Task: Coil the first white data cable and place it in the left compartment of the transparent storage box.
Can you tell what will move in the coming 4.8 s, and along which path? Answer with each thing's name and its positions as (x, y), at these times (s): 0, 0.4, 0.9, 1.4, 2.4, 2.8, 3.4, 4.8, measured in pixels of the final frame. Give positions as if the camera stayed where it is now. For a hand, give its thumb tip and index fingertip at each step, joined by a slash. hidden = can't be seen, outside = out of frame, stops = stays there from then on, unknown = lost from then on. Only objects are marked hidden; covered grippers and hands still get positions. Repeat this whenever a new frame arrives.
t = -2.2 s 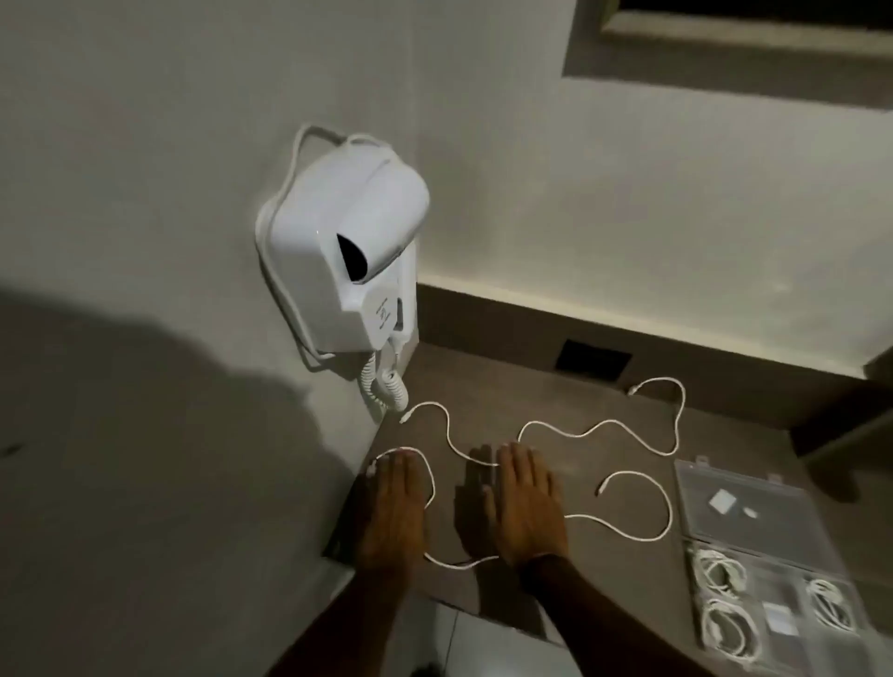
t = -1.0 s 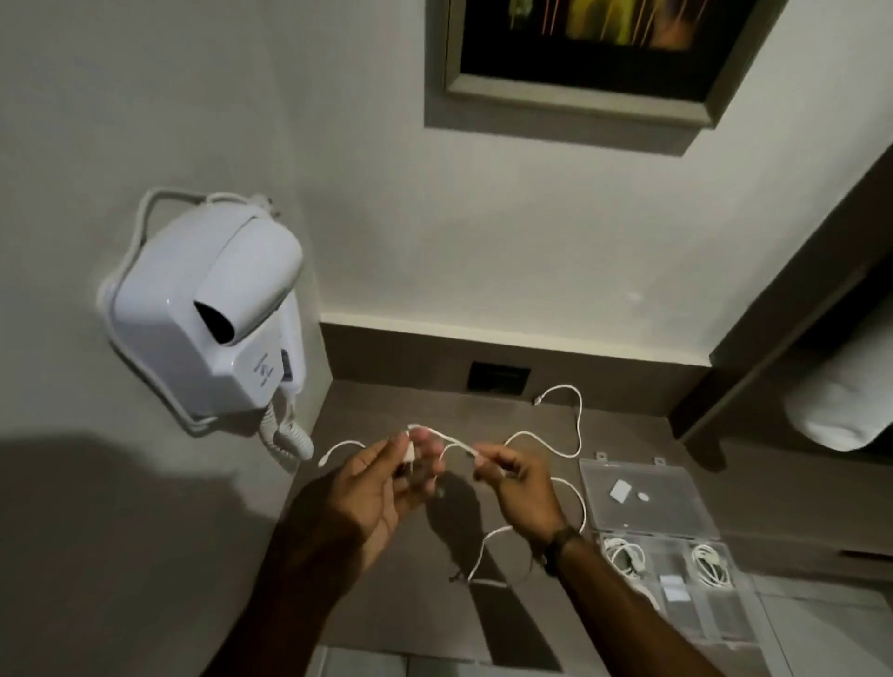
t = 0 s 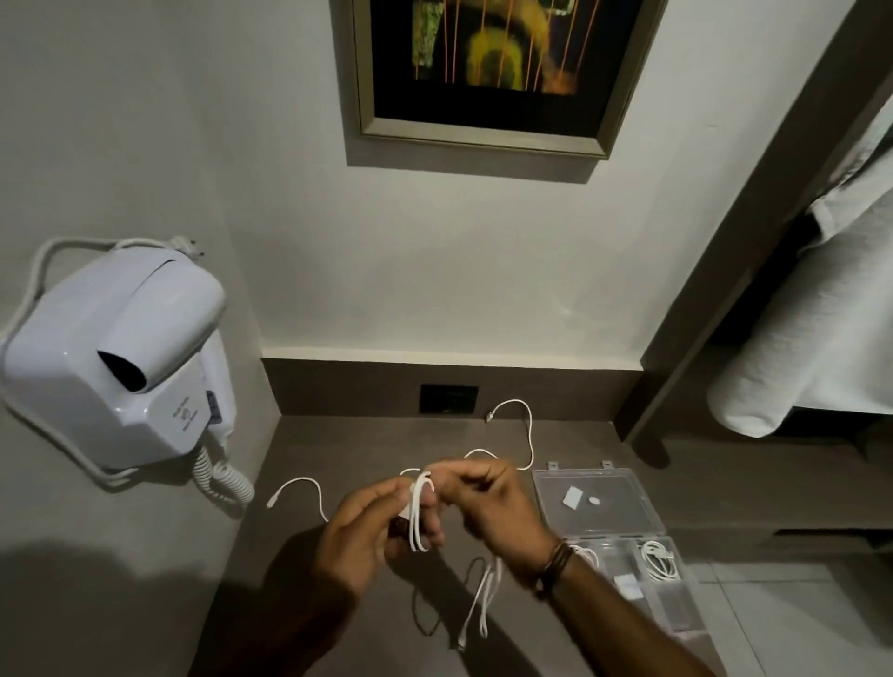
white data cable: (419, 512) (423, 521) (406, 513) (387, 486) (414, 512) (404, 535) (427, 526) (470, 581)
left hand: (414, 489)/(436, 493) (413, 506)/(428, 521) (398, 495)/(419, 508) (371, 474)/(397, 469) (394, 501)/(405, 492) (380, 525)/(404, 532) (415, 522)/(423, 536) (454, 600)/(465, 596)
right hand: (432, 476)/(422, 477) (434, 500)/(429, 503) (427, 532)/(428, 544) (411, 560)/(389, 574) (416, 534)/(421, 519) (405, 555)/(409, 509) (428, 526)/(432, 516) (467, 582)/(466, 567)

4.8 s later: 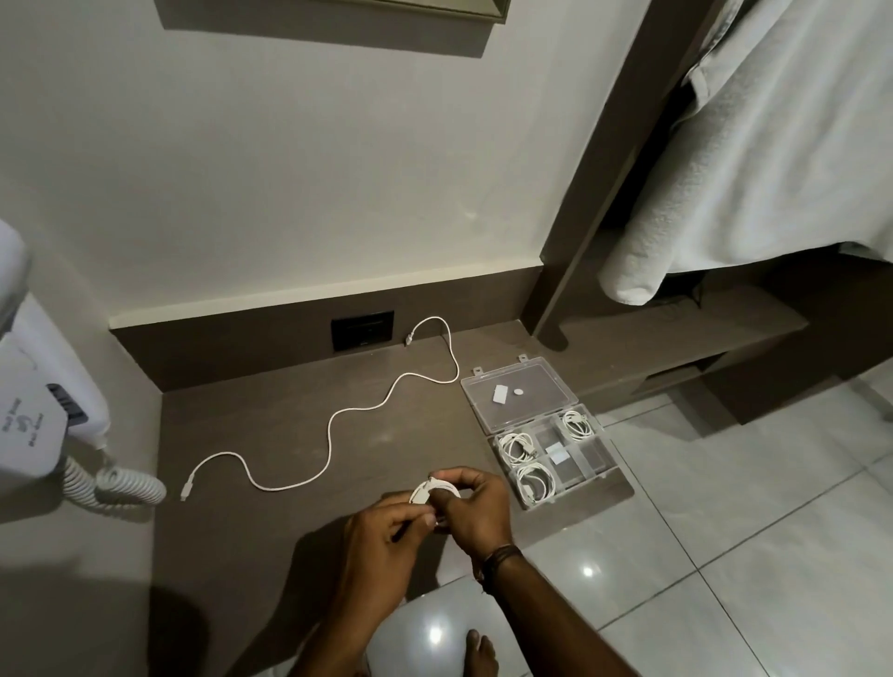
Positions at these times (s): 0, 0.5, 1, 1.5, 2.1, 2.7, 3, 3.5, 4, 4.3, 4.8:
white data cable: (434, 494) (478, 508) (580, 471) (599, 457) (609, 452) (590, 462) (580, 463) (571, 457) (574, 462) (576, 464) (580, 469)
left hand: (431, 516)/(441, 509) (462, 493)/(461, 505) (590, 467)/(565, 459) (601, 448)/(595, 434) (609, 451)/(603, 445) (577, 454)/(579, 455) (571, 454)/(567, 456) (579, 467)/(562, 458) (571, 468)/(556, 462) (570, 469)/(557, 465) (563, 481)/(556, 474)
right hand: (435, 496)/(431, 484) (475, 507)/(474, 488) (571, 474)/(569, 459) (591, 453)/(584, 444) (595, 451)/(598, 440) (587, 458)/(587, 450) (577, 455)/(580, 455) (578, 445)/(577, 445) (590, 467)/(583, 458) (583, 465)/(580, 460) (585, 460)/(582, 455)

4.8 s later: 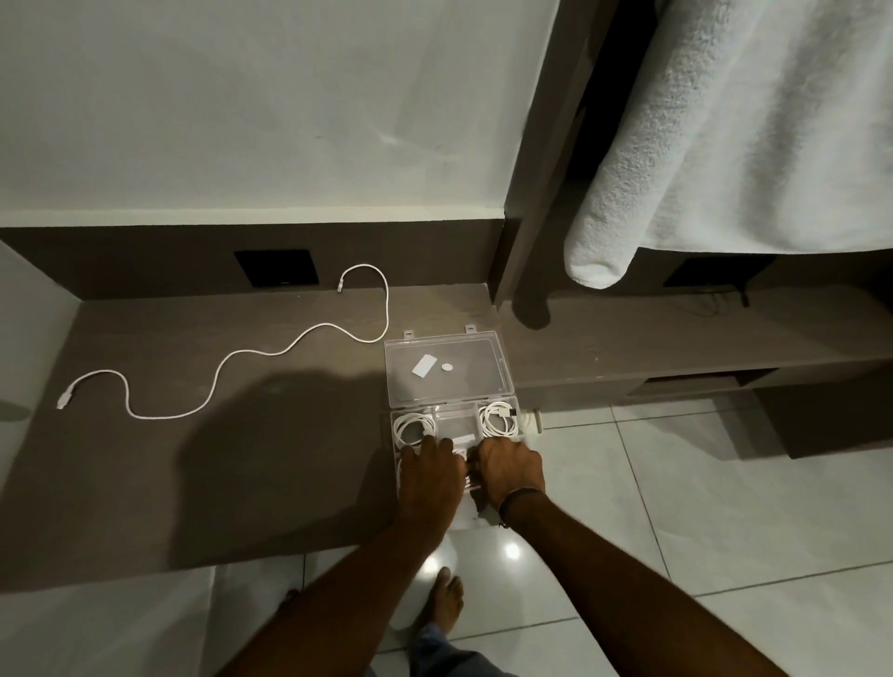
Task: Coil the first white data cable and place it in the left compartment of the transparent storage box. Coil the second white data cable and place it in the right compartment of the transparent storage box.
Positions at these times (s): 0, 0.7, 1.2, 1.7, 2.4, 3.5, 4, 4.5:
white data cable: (470, 475) (443, 469) (422, 465) stops
white data cable: (251, 352) (251, 352) (236, 354) (267, 364) (126, 404) (56, 384) (82, 363) (91, 360)
left hand: (448, 483)/(444, 473) (397, 459)/(389, 440) (29, 406)/(27, 408) (76, 402)/(82, 408) outside outside outside outside
right hand: (480, 466)/(481, 460) (417, 448)/(421, 428) (86, 441)/(99, 415) (106, 423)/(132, 367) outside outside outside outside

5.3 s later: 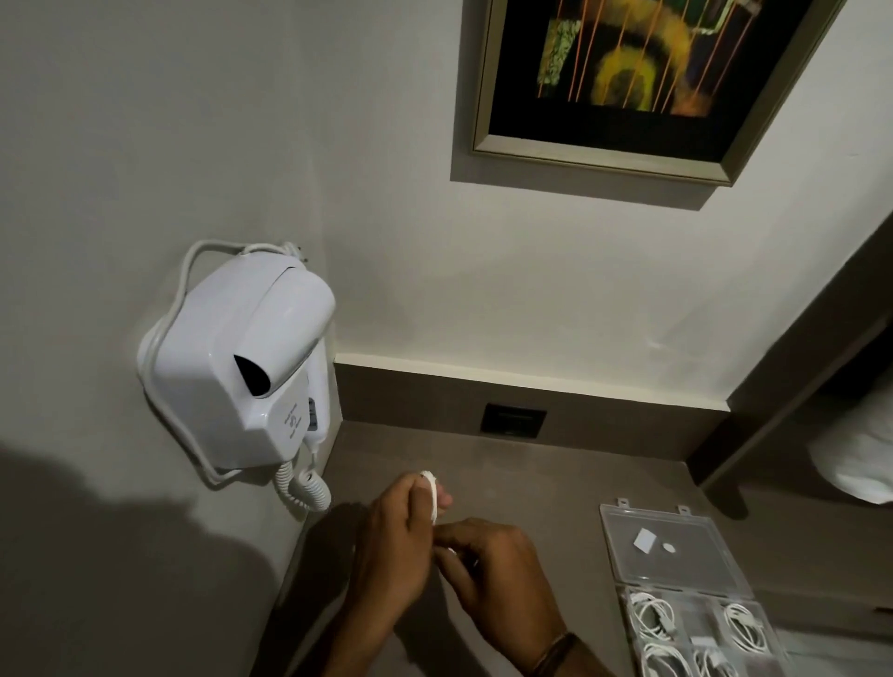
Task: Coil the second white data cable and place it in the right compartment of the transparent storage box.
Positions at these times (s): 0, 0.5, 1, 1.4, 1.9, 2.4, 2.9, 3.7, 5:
white data cable: (431, 496) (446, 543) (468, 544) (477, 552) (469, 556) (483, 578) (498, 600) outside outside
left hand: (419, 476)/(446, 496) (424, 526)/(440, 526) (454, 532)/(473, 545) (453, 530)/(457, 563) (461, 534)/(454, 561) (459, 540)/(453, 566) (504, 549)/(488, 579) outside/(794, 662) outside/(779, 657)
right hand: (434, 547)/(415, 527) (432, 569)/(443, 512) (460, 566)/(462, 525) (469, 555)/(468, 543) (462, 540)/(460, 543) (460, 540)/(457, 555) (495, 588)/(485, 572) outside/(801, 672) (792, 675)/(796, 673)

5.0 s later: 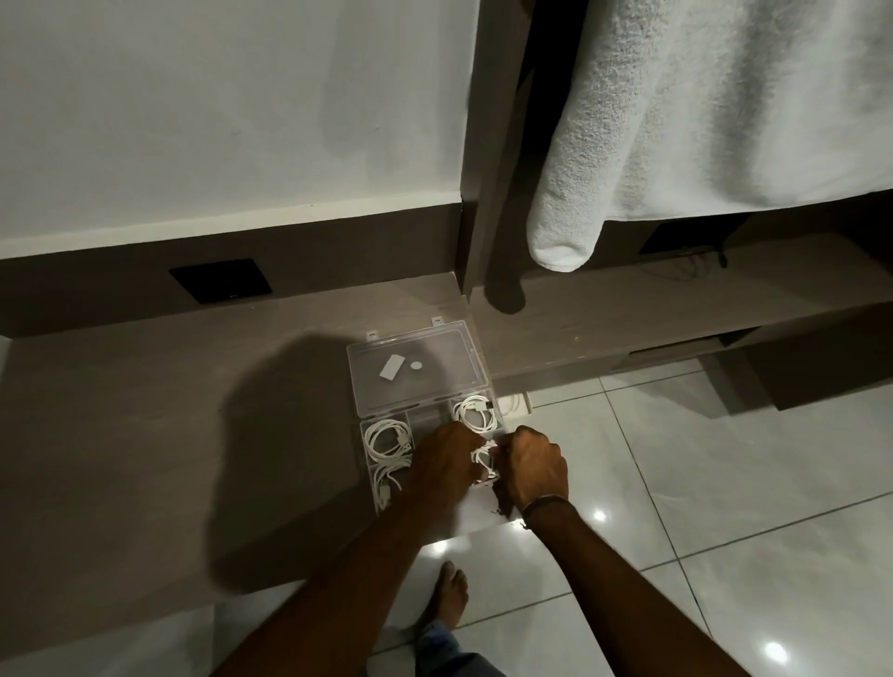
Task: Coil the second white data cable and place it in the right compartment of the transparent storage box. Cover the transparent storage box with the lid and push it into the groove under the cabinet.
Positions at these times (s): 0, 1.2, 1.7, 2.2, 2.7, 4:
transparent storage box lid: (416, 367) (416, 367) (416, 367) (418, 365) (424, 360) (441, 450)
left hand: (483, 466)/(484, 441) (484, 440)/(485, 439) (407, 377)/(405, 360) (363, 347)/(363, 330) (381, 328)/(381, 321) (389, 553)/(393, 504)
right hand: (499, 450)/(506, 446) (486, 447)/(499, 442) (460, 376)/(458, 366) (436, 330)/(428, 316) (466, 319)/(459, 317) (514, 526)/(487, 475)

